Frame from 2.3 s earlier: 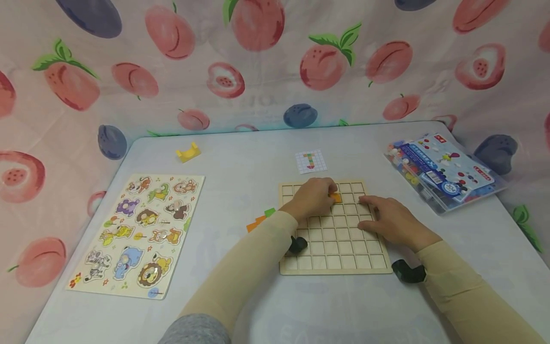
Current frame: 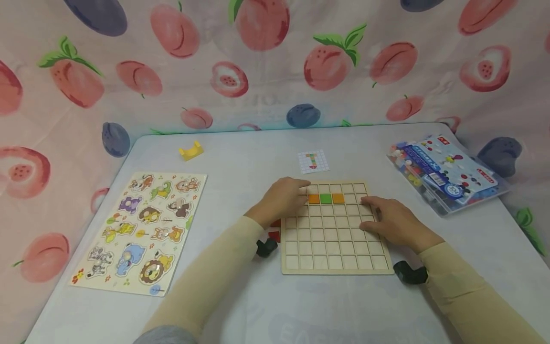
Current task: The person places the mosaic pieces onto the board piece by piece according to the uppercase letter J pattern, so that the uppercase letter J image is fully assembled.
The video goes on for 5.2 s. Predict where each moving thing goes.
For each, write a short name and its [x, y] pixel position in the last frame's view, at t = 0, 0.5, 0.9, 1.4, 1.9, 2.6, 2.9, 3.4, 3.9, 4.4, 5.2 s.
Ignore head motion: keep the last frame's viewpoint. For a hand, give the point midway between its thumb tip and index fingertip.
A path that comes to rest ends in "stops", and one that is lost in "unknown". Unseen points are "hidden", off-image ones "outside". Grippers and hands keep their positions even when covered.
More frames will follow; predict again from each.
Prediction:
orange square tile: [263, 220] [263, 220] [263, 220] [263, 220] [263, 220] [263, 221] [263, 220] [263, 215] [263, 212] stops
left hand: [310, 191] [293, 193] [283, 195] [274, 199] [270, 204] [270, 212] [270, 214] [269, 213] [268, 212] stops

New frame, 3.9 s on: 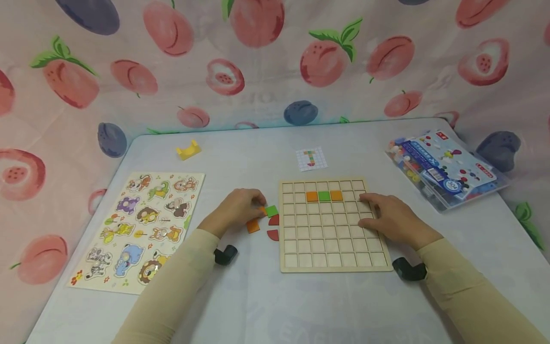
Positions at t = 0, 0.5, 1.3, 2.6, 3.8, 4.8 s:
orange square tile: [261, 211] [261, 211] [262, 208] [264, 224] [266, 214] [291, 208]
left hand: [267, 210] [265, 210] [266, 207] [265, 216] [269, 216] [291, 209]

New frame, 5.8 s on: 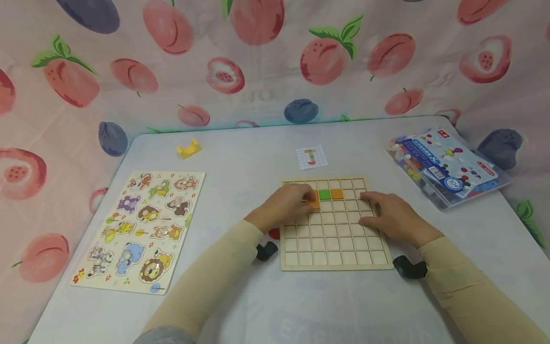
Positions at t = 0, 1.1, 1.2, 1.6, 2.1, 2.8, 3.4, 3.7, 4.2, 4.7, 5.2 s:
orange square tile: [314, 204] [323, 205] stops
left hand: [315, 205] [325, 205] [325, 205] [327, 205] [327, 204] [327, 205] [319, 201] [311, 203] [295, 204] [282, 207] [273, 207]

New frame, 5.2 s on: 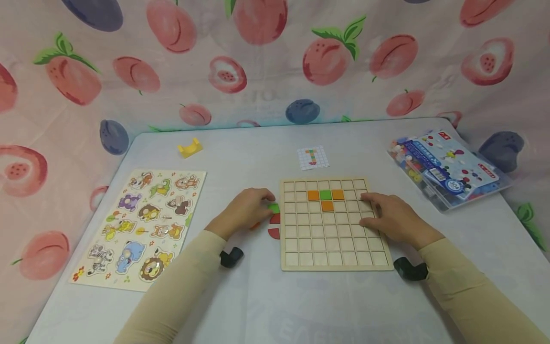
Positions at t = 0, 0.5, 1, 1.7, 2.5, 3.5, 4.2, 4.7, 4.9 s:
green square tile: [274, 207] [273, 209] [275, 207] [276, 202] [295, 207] [315, 218] [323, 220] stops
left hand: [274, 207] [272, 208] [273, 207] [274, 202] [292, 208] [314, 217] [320, 218] stops

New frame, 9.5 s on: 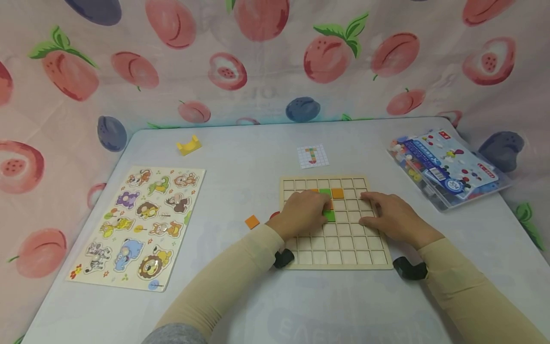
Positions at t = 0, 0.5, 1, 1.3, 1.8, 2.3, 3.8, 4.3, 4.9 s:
left hand: [327, 215] [325, 214] [315, 210] [306, 212] [293, 212] [280, 214] [262, 220] [260, 221] [254, 224]

